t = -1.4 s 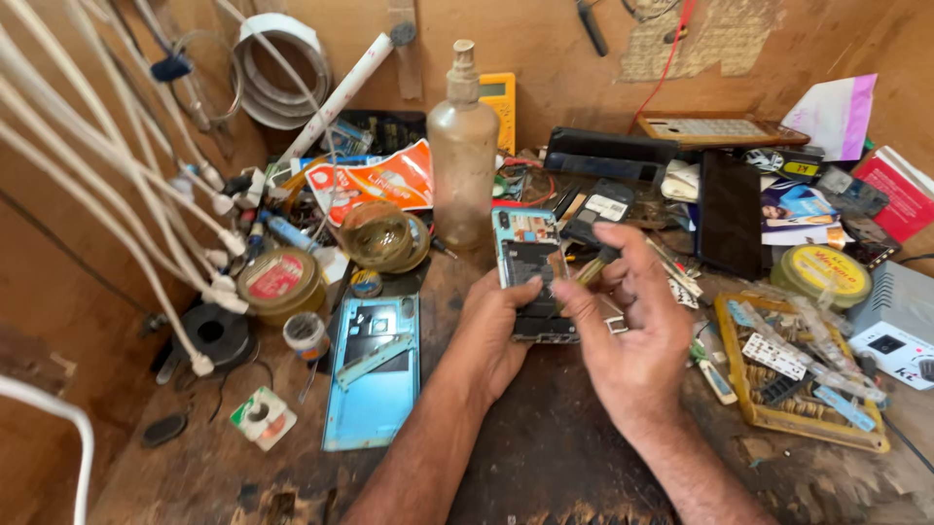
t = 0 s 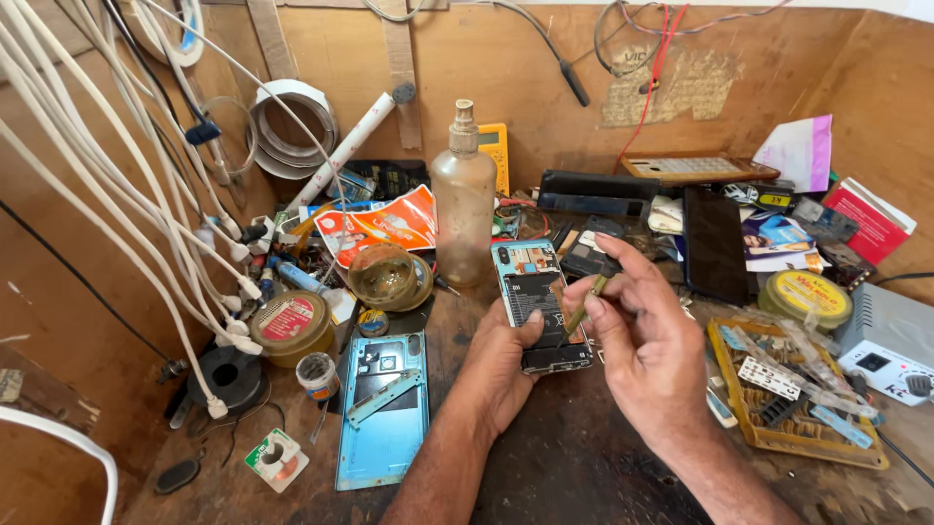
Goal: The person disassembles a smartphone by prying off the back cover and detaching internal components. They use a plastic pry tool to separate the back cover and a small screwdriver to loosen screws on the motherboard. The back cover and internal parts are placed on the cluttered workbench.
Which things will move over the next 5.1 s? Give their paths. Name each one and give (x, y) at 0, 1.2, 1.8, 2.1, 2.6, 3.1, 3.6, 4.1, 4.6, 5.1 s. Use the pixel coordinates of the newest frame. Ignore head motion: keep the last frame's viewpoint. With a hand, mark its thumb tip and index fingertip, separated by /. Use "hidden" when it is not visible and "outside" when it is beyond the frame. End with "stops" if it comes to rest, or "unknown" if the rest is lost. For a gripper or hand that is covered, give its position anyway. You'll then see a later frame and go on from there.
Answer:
opened blue smartphone with exposed battery: (541, 305) (540, 305) (540, 302) (541, 300) (540, 300) (538, 300) (538, 306) (543, 299) (545, 264) (535, 264)
small olive-green screwdriver: (585, 305) (593, 292) (630, 299) (648, 310) (646, 318) (635, 318) (630, 313) (634, 302) (628, 272) (613, 275)
left hand: (539, 310)/(548, 282) (541, 313)/(540, 285) (539, 315)/(541, 281) (538, 307)/(549, 275) (540, 308)/(547, 276) (539, 309)/(545, 278) (536, 310)/(548, 286) (544, 308)/(555, 280) (553, 277)/(557, 251) (543, 277)/(546, 251)
right hand: (591, 306)/(603, 245) (573, 316)/(607, 246) (630, 306)/(667, 232) (645, 317)/(688, 253) (646, 323)/(690, 262) (628, 323)/(672, 264) (614, 328)/(648, 261) (614, 315)/(656, 245) (612, 280)/(648, 216) (599, 286)/(631, 226)

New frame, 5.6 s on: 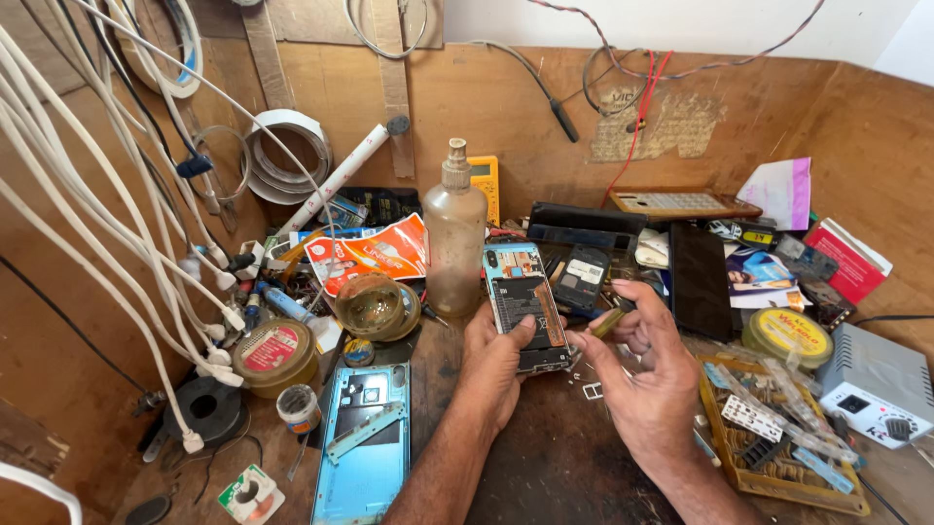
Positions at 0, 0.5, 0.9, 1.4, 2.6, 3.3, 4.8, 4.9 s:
right hand: (584, 340)/(620, 283) (592, 338)/(616, 284) (584, 336)/(619, 283) (599, 339)/(619, 284) (584, 349)/(615, 287) (604, 343)/(630, 291) (620, 328)/(640, 276) (600, 333)/(631, 278)

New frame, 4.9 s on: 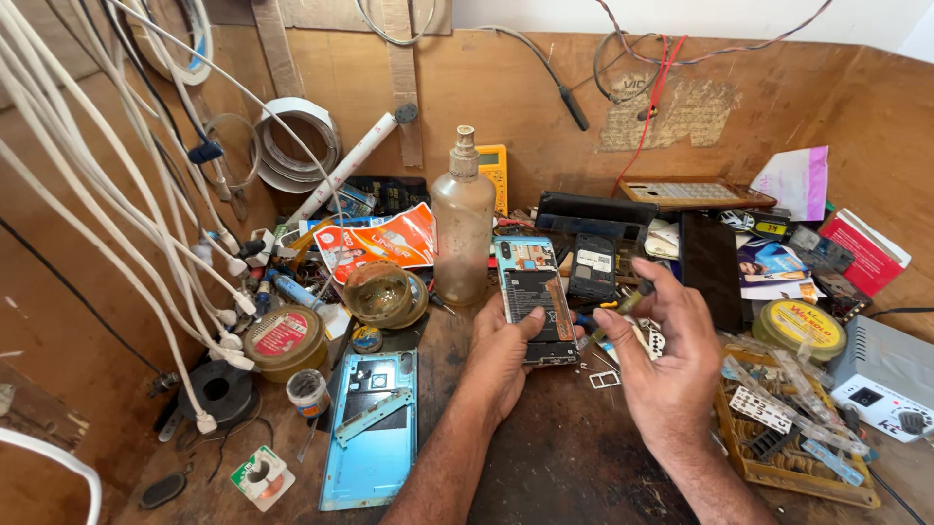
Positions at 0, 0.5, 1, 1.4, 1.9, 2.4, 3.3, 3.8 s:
small olive-green screwdriver: (620, 309) (624, 314) (635, 311) (612, 317) (616, 317) (611, 322) (592, 319) (599, 318)
right hand: (608, 318)/(641, 263) (631, 320)/(657, 254) (624, 318)/(678, 258) (594, 331)/(639, 270) (602, 325)/(646, 270) (602, 326)/(637, 273) (573, 333)/(601, 278) (584, 332)/(608, 279)

